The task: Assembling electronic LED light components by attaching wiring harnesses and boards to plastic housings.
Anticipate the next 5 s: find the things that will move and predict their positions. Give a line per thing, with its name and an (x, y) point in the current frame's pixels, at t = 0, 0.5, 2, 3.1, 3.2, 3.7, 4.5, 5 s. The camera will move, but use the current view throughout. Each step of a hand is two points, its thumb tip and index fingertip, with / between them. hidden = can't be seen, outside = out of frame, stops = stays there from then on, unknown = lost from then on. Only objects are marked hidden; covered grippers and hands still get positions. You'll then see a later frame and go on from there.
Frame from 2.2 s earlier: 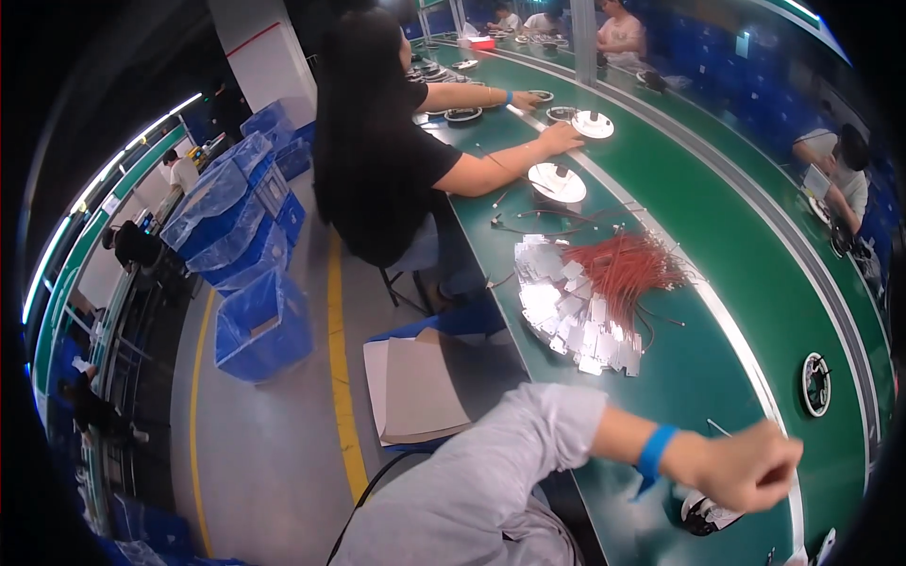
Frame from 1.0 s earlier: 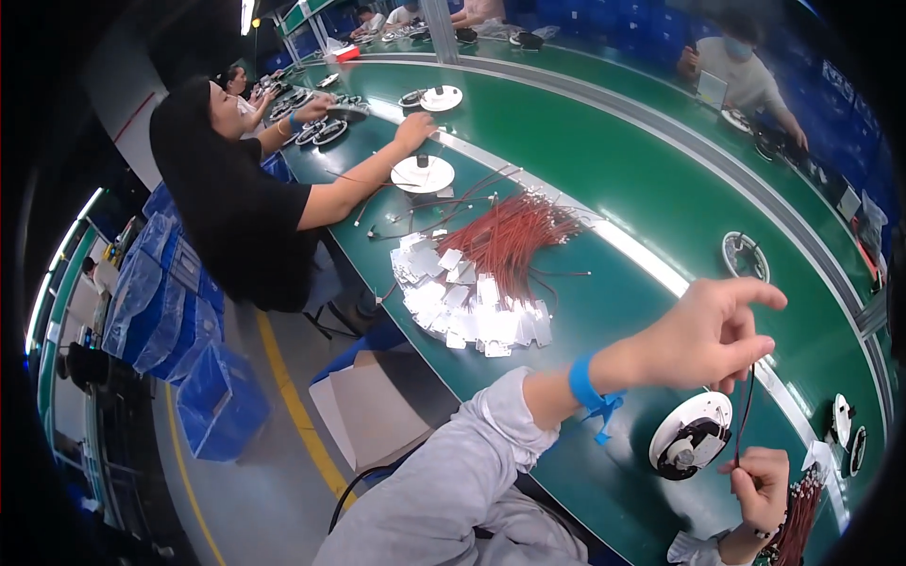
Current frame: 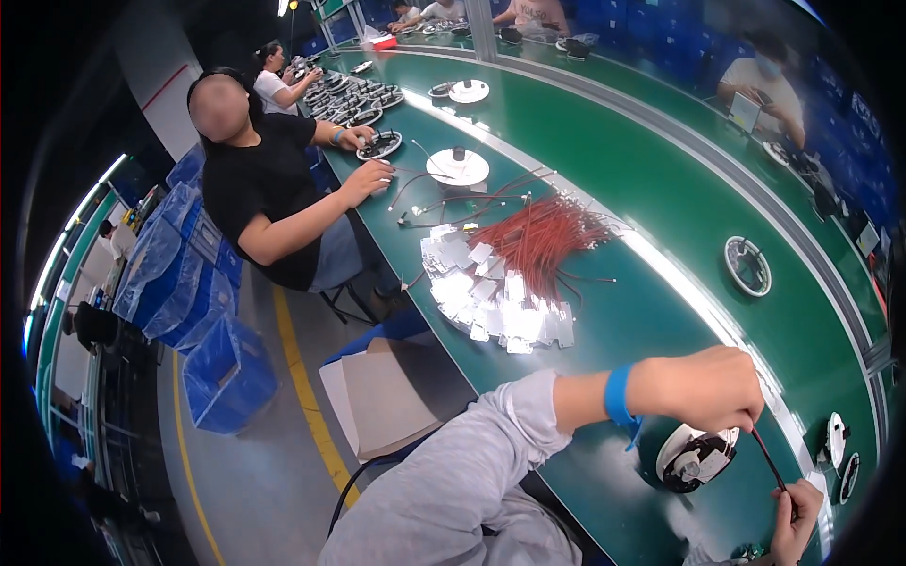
red and black wire harnesses with small boards: (766, 456) (767, 455) (726, 421) (724, 435) (725, 436) (724, 439) (721, 432) (716, 429)
left hand: (746, 433)/(740, 427) (754, 451)/(754, 438) (716, 400)/(697, 403) (715, 378)/(704, 398) (715, 384)/(707, 404) (707, 409)/(706, 414) (700, 424)/(706, 429) (696, 422)/(703, 424)
right hand: (785, 494)/(780, 491) (768, 470)/(768, 466) (729, 439)/(733, 441) (735, 438)/(739, 440) (734, 443)/(738, 444) (733, 448)/(736, 448) (722, 440)/(726, 444) (726, 439)/(730, 443)

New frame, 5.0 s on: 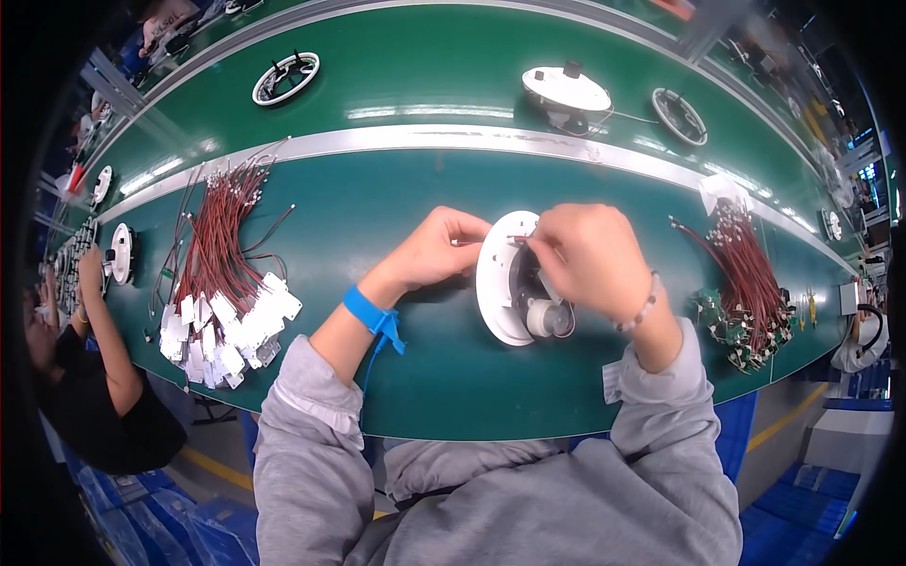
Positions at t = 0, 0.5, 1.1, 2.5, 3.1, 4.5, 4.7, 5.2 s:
white round housing with motor: (520, 280) (524, 277) (518, 280) (550, 299) (548, 311) (131, 224) (143, 226) (149, 241)
red and black wire harnesses with small boards: (522, 241) (525, 236) (509, 243) (421, 230) (428, 245) (162, 235) hidden hidden
left hand: (494, 251)/(508, 243) (495, 251)/(509, 243) (499, 256)/(515, 243) (526, 246)/(511, 251) (539, 251)/(530, 263) (151, 245)/(136, 255) (161, 239)/(148, 246) (317, 133)/(324, 95)
right hand: (541, 245)/(551, 246) (544, 237)/(549, 233) (527, 248)/(534, 245) (558, 217)/(548, 212) (598, 244)/(584, 223) (516, 313)/(508, 296) (515, 299)/(510, 284) (507, 289)/(504, 285)

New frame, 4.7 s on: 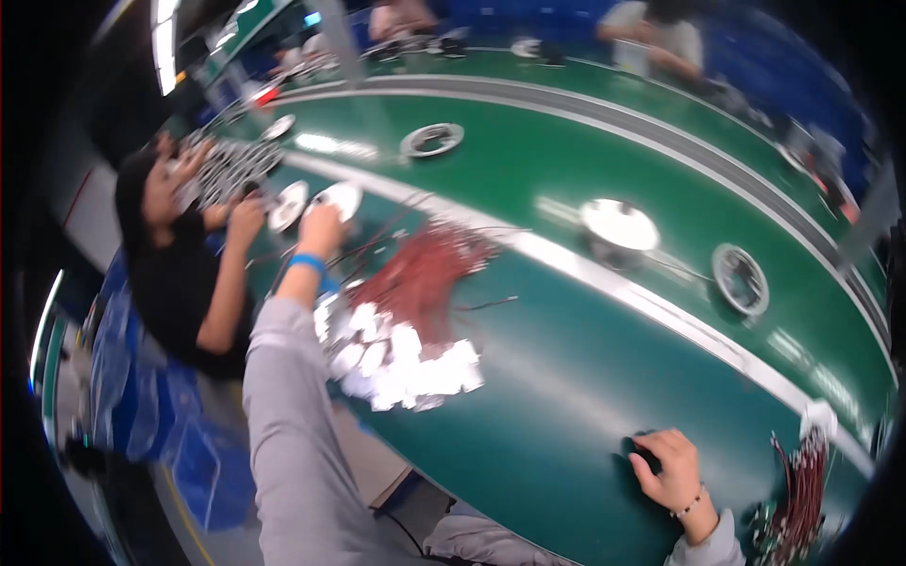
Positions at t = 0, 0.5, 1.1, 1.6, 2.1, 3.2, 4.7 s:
white round housing with motor: (619, 229) (619, 229) (627, 256) (649, 361) (645, 400) (671, 402) (649, 426)
left hand: (347, 229)/(331, 225) (541, 239)/(562, 210) (598, 273)/(596, 261) (621, 379)/(620, 363) (623, 393)/(624, 397) (636, 416)/(635, 397) (620, 445)/(634, 426)
right hand: (637, 454)/(640, 442) (633, 444)/(633, 440) (802, 510)/(807, 489) (798, 511)/(808, 490) (732, 466)/(744, 445) (698, 438)/(704, 427) (692, 390)/(677, 405)

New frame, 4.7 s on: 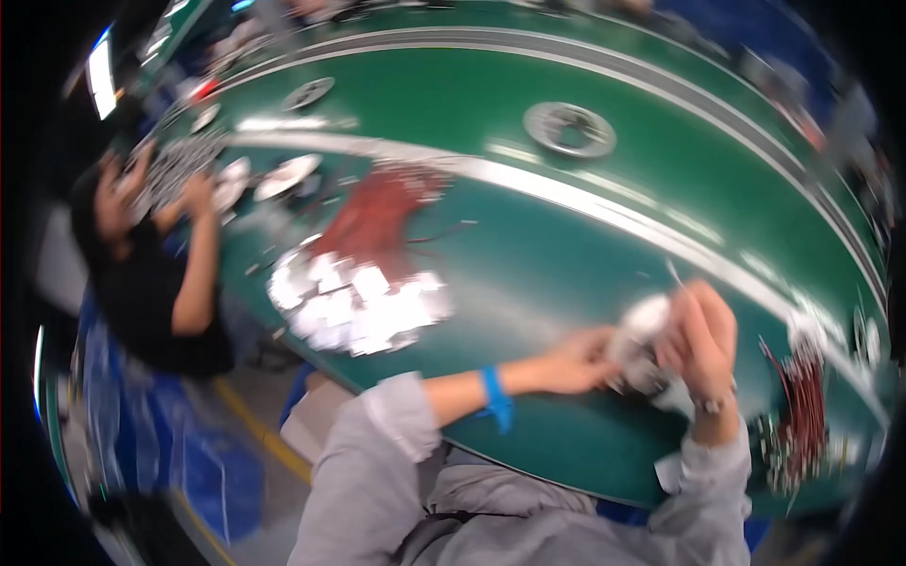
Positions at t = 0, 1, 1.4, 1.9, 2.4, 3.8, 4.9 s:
white round housing with motor: (646, 344) (668, 349) (651, 342) (720, 314) (732, 396) (665, 333) (666, 331)
left hand: (616, 367)/(627, 347) (674, 318)/(675, 294) (629, 330)/(628, 317) (696, 293)/(690, 302) (655, 367)/(625, 340) (649, 309)/(650, 300) (651, 308)/(655, 299)
right hand: (691, 299)/(677, 316) (769, 254)/(749, 275) (764, 249)/(745, 268) (778, 270)/(755, 280) (779, 307)/(769, 276) (700, 309)/(702, 314) (693, 302)/(685, 300)

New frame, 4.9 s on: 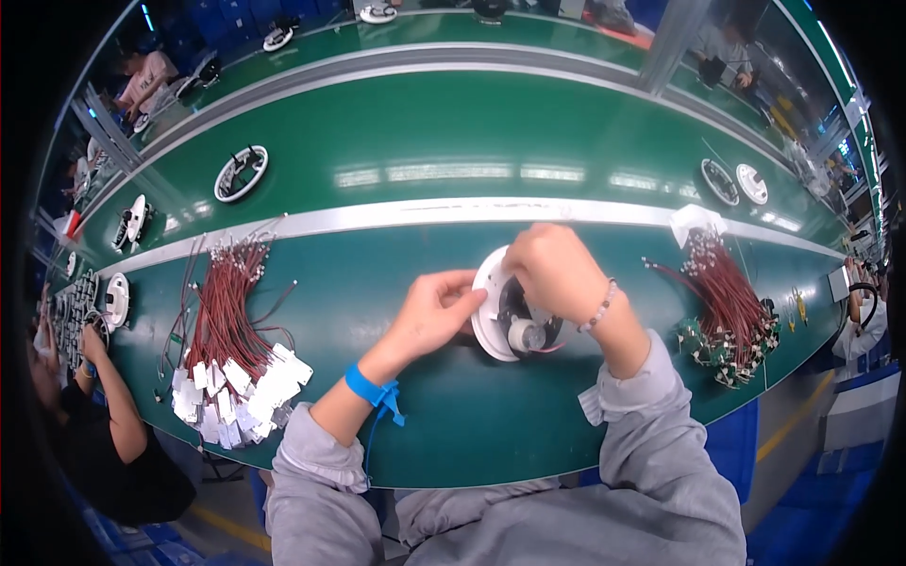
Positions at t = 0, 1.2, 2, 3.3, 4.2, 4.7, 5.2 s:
white round housing with motor: (512, 306) (525, 326) (514, 332) (515, 353) stops
red and black wire with white LED board: hidden hidden hidden hidden (427, 300) (395, 275) (407, 275)
left hand: (485, 291)/(492, 279) (471, 254)/(475, 260) (342, 289)/(336, 283) (165, 305)/(173, 309) (398, 359)/(379, 382) (377, 343)/(362, 363) (395, 349)/(379, 354)
right hand: (528, 266)/(519, 267) (520, 213)/(509, 270) (496, 254)/(524, 280) (686, 278)/(686, 273) unknown

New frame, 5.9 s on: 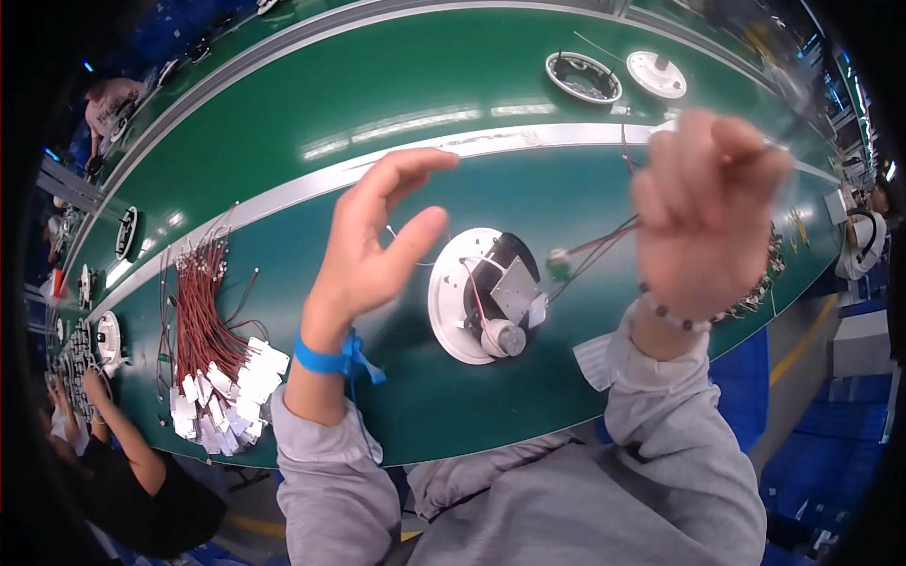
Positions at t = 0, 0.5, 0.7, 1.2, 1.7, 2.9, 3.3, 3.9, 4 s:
white round housing with motor: (484, 296) (484, 296) (483, 295) (483, 296) (479, 298) (480, 306) (444, 321) (472, 294) (475, 305)
red and black wire with white LED board: (587, 265) (503, 253) (511, 260) (486, 244) (476, 255) (574, 268) (595, 271) (447, 256) (490, 262)
red wire with green circuit board: (597, 242) (511, 248) (519, 255) (491, 239) (480, 252) (545, 264) (559, 267) (453, 255) (504, 263)
left hand: (451, 217)/(453, 171) (437, 262)/(444, 265) (438, 259)/(450, 244) (438, 258)/(455, 241) (438, 257)/(456, 240) (433, 260)/(448, 243) (390, 255)/(413, 266) (395, 265)/(397, 265) (353, 257)/(355, 260)
right hand: (774, 173)/(726, 112) (533, 256)/(532, 252) (554, 249)/(552, 247) (520, 238)/(522, 232) (507, 254)/(512, 251) (478, 263)/(479, 259) (436, 278)/(430, 269) (438, 249)/(431, 235) (444, 253)/(437, 252)

